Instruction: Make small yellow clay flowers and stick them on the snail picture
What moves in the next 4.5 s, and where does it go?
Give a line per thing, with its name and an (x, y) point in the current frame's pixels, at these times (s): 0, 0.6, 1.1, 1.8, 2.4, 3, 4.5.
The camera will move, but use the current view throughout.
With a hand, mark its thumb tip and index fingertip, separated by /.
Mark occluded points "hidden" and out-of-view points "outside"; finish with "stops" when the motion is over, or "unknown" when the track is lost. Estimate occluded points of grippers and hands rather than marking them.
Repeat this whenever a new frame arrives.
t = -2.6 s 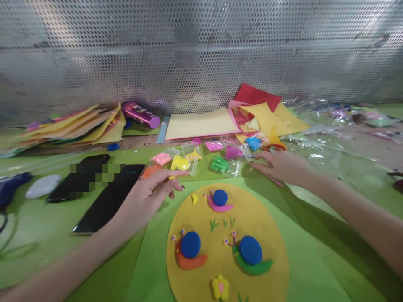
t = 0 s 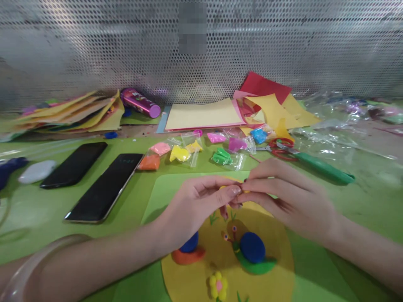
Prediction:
lump of yellow clay: hidden (231, 177) (219, 182) (212, 179) (217, 175) (227, 184) (224, 186)
left hand: (240, 188)/(246, 193) (229, 174)/(230, 179) (236, 178)/(237, 186) (229, 173)/(227, 182) (221, 166)/(227, 178) (238, 181)/(234, 187) (237, 182)/(232, 194)
right hand: (245, 193)/(243, 194) (253, 178)/(242, 174) (249, 179)/(254, 180) (255, 173)/(251, 181) (256, 173)/(250, 181) (245, 179)/(237, 169) (252, 190)/(237, 187)

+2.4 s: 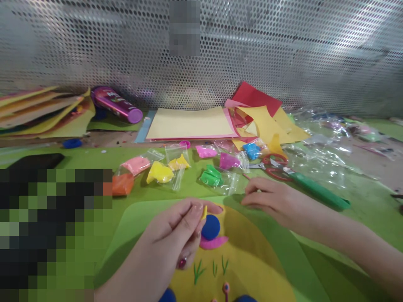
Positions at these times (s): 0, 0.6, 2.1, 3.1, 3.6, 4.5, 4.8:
lump of yellow clay: (205, 212) (217, 227) (213, 233) (210, 225) (211, 227) (209, 229) (209, 230)
tiny yellow clay ball: hidden hidden (233, 243) (254, 205) (261, 192) hidden hidden
left hand: (211, 202)/(217, 216) (233, 226)/(227, 230) (231, 228)/(224, 238) (225, 219)/(222, 232) (224, 220)/(220, 234) (232, 225)/(220, 237) (234, 226)/(220, 236)
right hand: (251, 200)/(243, 208) (242, 226)/(231, 210) (252, 244)/(232, 242) (253, 208)/(243, 214) (261, 192)/(263, 195) (265, 197)/(254, 204) (260, 200)/(264, 207)

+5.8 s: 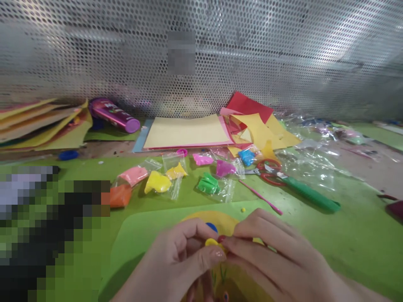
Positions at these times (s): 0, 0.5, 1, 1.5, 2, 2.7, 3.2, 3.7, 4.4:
lump of yellow clay: (212, 242) (209, 241) (210, 243) (206, 245) (206, 244) (202, 241) stops
tiny yellow clay ball: hidden hidden hidden hidden (240, 251) (241, 223) (257, 215) (251, 210) (239, 223)
left hand: (233, 241)/(221, 247) (230, 238)/(228, 242) (231, 242)/(228, 248) (230, 240)/(222, 249) (229, 238)/(221, 250) (227, 233)/(218, 246) (227, 231)/(217, 244) (227, 230)/(216, 243) (230, 231)/(215, 245)
right hand: (233, 249)/(222, 251) (239, 244)/(230, 249) (237, 253)/(226, 258) (238, 246)/(231, 257) (239, 251)/(235, 253) (247, 220)/(235, 222) (252, 214)/(253, 219) (256, 206)/(248, 217) (250, 220)/(245, 230)

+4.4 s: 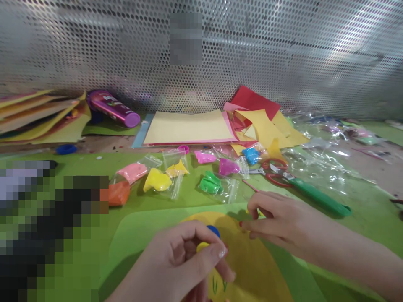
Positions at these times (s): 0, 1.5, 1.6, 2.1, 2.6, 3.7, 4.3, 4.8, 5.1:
lump of yellow clay: (203, 247) (204, 242) (205, 241) (212, 246) (221, 251) (221, 251) (220, 253) (222, 250) (222, 249)
tiny yellow clay ball: hidden hidden hidden hidden hidden hidden hidden (257, 244) (271, 223)
left hand: (235, 239)/(217, 252) (225, 236)/(219, 245) (228, 238)/(220, 247) (243, 255)/(237, 271) (234, 250)/(231, 254) (235, 251)/(228, 261) (237, 253)/(227, 262) (233, 250)/(224, 258) (234, 249)/(224, 258)
right hand: (254, 224)/(248, 234) (249, 233)/(243, 231) (247, 239)/(236, 229) (245, 267)/(234, 273) (248, 254)/(227, 257) (244, 258)/(240, 266) (246, 255)/(233, 262) (258, 238)/(254, 244) (271, 223)/(271, 225)

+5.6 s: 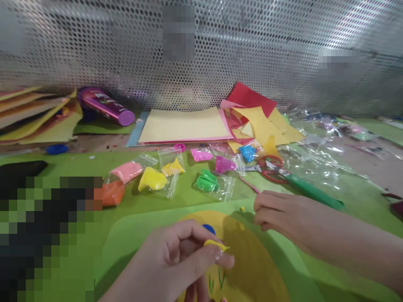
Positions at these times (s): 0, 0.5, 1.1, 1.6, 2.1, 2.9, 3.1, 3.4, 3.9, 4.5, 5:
lump of yellow clay: (215, 244) (216, 245) (217, 247) (216, 254) (217, 253) (218, 254) (216, 253) (219, 254) (215, 246) (207, 230) (206, 231)
tiny yellow clay ball: hidden hidden hidden hidden hidden hidden hidden (238, 266) (250, 252) (260, 240) (261, 243)
left hand: (230, 243)/(215, 251) (231, 245)/(215, 254) (232, 248)/(220, 254) (238, 257)/(223, 264) (232, 256)/(223, 260) (231, 255)/(225, 262) (231, 257)/(225, 266) (232, 256)/(225, 265) (225, 247)/(219, 255) (218, 231)/(209, 240) (217, 232)/(209, 241)
right hand: (271, 221)/(266, 234) (281, 231)/(268, 242) (271, 203)/(269, 212) (236, 268)/(224, 267) (242, 246)/(231, 257) (238, 264)/(231, 268) (242, 253)/(225, 262) (239, 260)/(236, 270) (245, 234)/(230, 242) (260, 235)/(265, 249) (258, 250)/(263, 260)

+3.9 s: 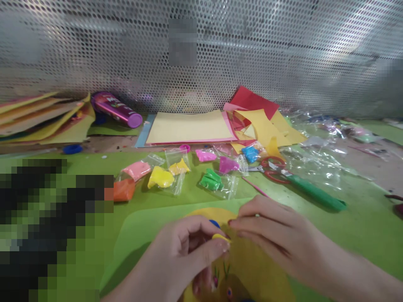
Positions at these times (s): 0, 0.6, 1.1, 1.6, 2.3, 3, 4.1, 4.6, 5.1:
lump of yellow clay: (220, 238) (213, 223) (212, 224) (221, 239) (253, 243) hidden hidden hidden hidden
larger bag of yellow clay: (162, 178) (162, 178) (162, 178) (162, 178) (182, 207) (219, 257) (216, 253) (238, 175) (251, 178)
smaller bag of yellow clay: (179, 166) (179, 166) (179, 166) (179, 166) (179, 166) (179, 166) (179, 166) (179, 166) (201, 149)
tiny yellow clay ball: (253, 245) (263, 236) (263, 238) stops
left hand: (230, 238)/(224, 246) (223, 224)/(215, 233) (223, 225)/(215, 234) (232, 240)/(230, 243) (203, 204)/(202, 172) outside/(240, 227) (223, 242)/(226, 254) (183, 144)/(185, 137) (187, 133)/(187, 137)
right hand: (248, 226)/(235, 234) (263, 231)/(267, 244) (261, 244)/(265, 253) (300, 239)/(283, 242) (246, 246)/(238, 242) (247, 241)/(237, 252) (241, 246)/(240, 262) (270, 175)/(264, 184) (265, 177)/(257, 164)

